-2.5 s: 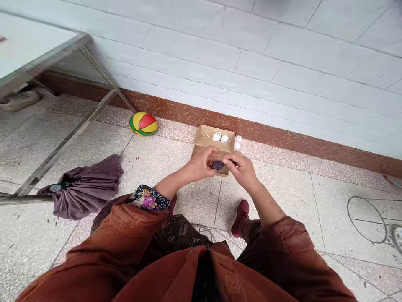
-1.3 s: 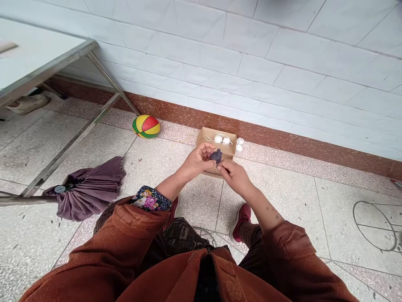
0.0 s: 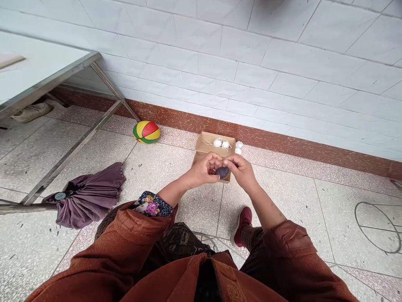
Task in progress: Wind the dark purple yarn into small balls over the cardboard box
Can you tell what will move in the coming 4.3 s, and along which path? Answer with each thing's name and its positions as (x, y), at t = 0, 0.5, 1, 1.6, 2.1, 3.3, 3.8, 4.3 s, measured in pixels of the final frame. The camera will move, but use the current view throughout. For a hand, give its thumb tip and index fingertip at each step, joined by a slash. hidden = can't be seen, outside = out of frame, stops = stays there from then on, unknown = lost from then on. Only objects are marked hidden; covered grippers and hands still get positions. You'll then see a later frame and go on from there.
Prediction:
dark purple yarn ball: (222, 172) (214, 160) (221, 168) (220, 170) (214, 160) (220, 166) (220, 166) (213, 159)
left hand: (221, 180)/(221, 164) (216, 168)/(211, 157) (220, 174)/(217, 162) (220, 176)/(218, 166) (215, 166)/(214, 157) (224, 171)/(223, 164) (222, 170)/(218, 163) (217, 164)/(212, 157)
right hand: (224, 160)/(223, 165) (212, 177)/(212, 180) (223, 163)/(223, 167) (223, 162)/(222, 166) (212, 175)/(211, 178) (222, 161)/(219, 164) (223, 162)/(221, 165) (215, 171)/(213, 174)

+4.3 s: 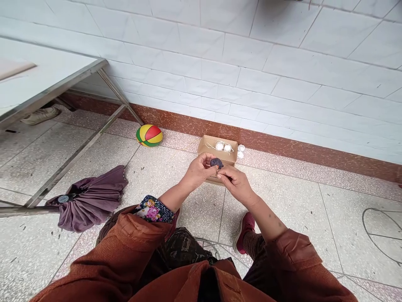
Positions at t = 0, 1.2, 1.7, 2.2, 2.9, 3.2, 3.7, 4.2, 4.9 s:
dark purple yarn ball: (216, 163) (221, 174) (213, 161) (221, 165) (222, 170) (222, 163) (217, 161) (226, 172) (221, 171)
left hand: (220, 168)/(215, 160) (223, 180)/(218, 171) (216, 166)/(211, 157) (220, 171)/(215, 155) (223, 176)/(220, 160) (223, 170)/(223, 159) (221, 166)/(218, 160) (225, 179)/(226, 162) (222, 179)/(222, 160)
right hand: (217, 175)/(215, 178) (224, 164)/(221, 169) (210, 178)/(206, 179) (221, 163)/(218, 166) (228, 159)/(224, 163) (222, 167)/(218, 166) (216, 173)/(213, 177) (226, 163)/(224, 168) (225, 165)/(224, 170)

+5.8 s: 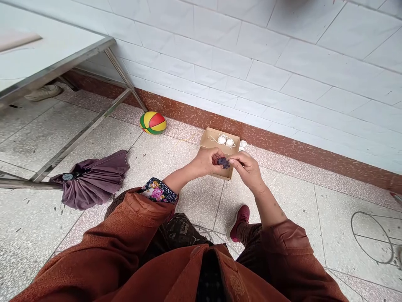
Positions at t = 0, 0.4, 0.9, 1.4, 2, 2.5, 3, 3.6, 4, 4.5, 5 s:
dark purple yarn ball: (223, 162) (228, 162) (219, 156) (225, 160) (226, 167) (225, 157) (226, 158) (228, 161) (222, 156) (228, 164) (223, 153)
left hand: (224, 169)/(222, 160) (226, 167)/(227, 147) (220, 163)/(220, 156) (225, 165)/(229, 152) (226, 174)/(230, 155) (228, 163)/(229, 156) (231, 166)/(225, 157) (230, 167)/(231, 156) (226, 164)/(224, 155) (229, 171)/(234, 156) (226, 158)/(223, 151)
right hand: (229, 159)/(226, 163) (227, 160)/(225, 163) (220, 167)/(217, 170) (227, 160)/(226, 164) (226, 160)/(227, 164) (229, 161)/(229, 165) (227, 170)/(222, 171) (232, 159)/(231, 161) (224, 166)/(223, 167) (232, 158)/(230, 162) (224, 165)/(220, 167)

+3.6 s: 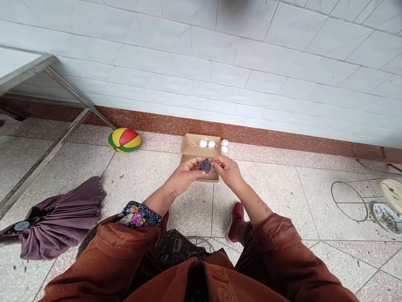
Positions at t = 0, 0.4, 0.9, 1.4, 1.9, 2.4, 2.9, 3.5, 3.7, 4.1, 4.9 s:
dark purple yarn ball: (205, 166) (199, 162) (205, 170) (199, 159) (200, 165) (207, 174) (195, 161) (207, 174) (202, 166) stops
left hand: (207, 173)/(207, 161) (204, 170)/(201, 161) (206, 178)/(209, 160) (202, 165)/(199, 157) (203, 171)/(201, 165) (207, 180)/(207, 166) (199, 166)/(197, 157) (207, 182)/(205, 171) (202, 172)/(197, 161) (203, 172)/(197, 163) (205, 173)/(198, 157)
right hand: (211, 163)/(209, 165) (203, 172)/(202, 174) (209, 162)/(209, 166) (202, 172)/(199, 175) (200, 177)/(199, 181) (207, 162)/(208, 164) (201, 173)/(199, 174) (210, 162)/(209, 165) (208, 166)/(204, 169) (199, 176)/(199, 179) (201, 174)/(200, 177)

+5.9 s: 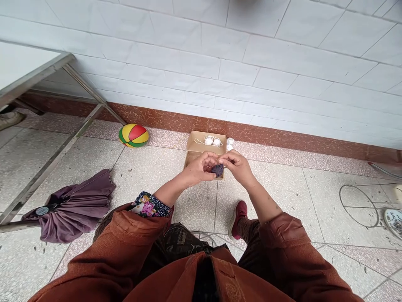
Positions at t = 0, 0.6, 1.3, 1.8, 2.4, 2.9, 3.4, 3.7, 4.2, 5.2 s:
dark purple yarn ball: (217, 169) (207, 166) (203, 161) (209, 165) (205, 161) (212, 169) (205, 158) (205, 163) (208, 163) (204, 160)
left hand: (217, 177)/(218, 159) (210, 174)/(207, 157) (205, 168)/(201, 156) (210, 172)/(208, 160) (210, 167)/(210, 160) (211, 174)/(211, 163) (203, 162)/(203, 154) (208, 170)/(206, 162) (206, 167)/(207, 158) (206, 165)/(205, 158)
right hand: (217, 159)/(218, 162) (209, 168)/(211, 172) (206, 171)/(205, 173) (213, 161)/(214, 165) (210, 167)/(209, 169) (214, 161)/(214, 164) (210, 167)/(208, 168) (209, 168)/(208, 171) (211, 164)/(211, 168) (205, 172)/(204, 175)

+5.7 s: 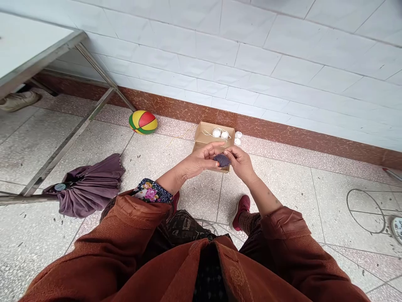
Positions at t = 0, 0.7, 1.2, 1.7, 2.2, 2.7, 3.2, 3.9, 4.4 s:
dark purple yarn ball: (222, 160) (219, 168) (220, 153) (211, 164) (208, 167) (193, 174) (220, 188) (214, 191) (211, 209)
left hand: (219, 165)/(226, 146) (218, 173)/(225, 156) (221, 158)/(222, 150) (212, 168)/(213, 159) (207, 166)/(206, 164) (188, 174)/(195, 164) (218, 193)/(223, 184) (215, 199)/(213, 188) (209, 225)/(213, 199)
right hand: (223, 151)/(223, 156) (219, 157)/(218, 161) (226, 158)/(225, 160) (221, 166)/(219, 167) (217, 170)/(217, 173) (206, 177)/(207, 177) (224, 186)/(223, 188) (217, 209)/(211, 208) (214, 194)/(214, 197)

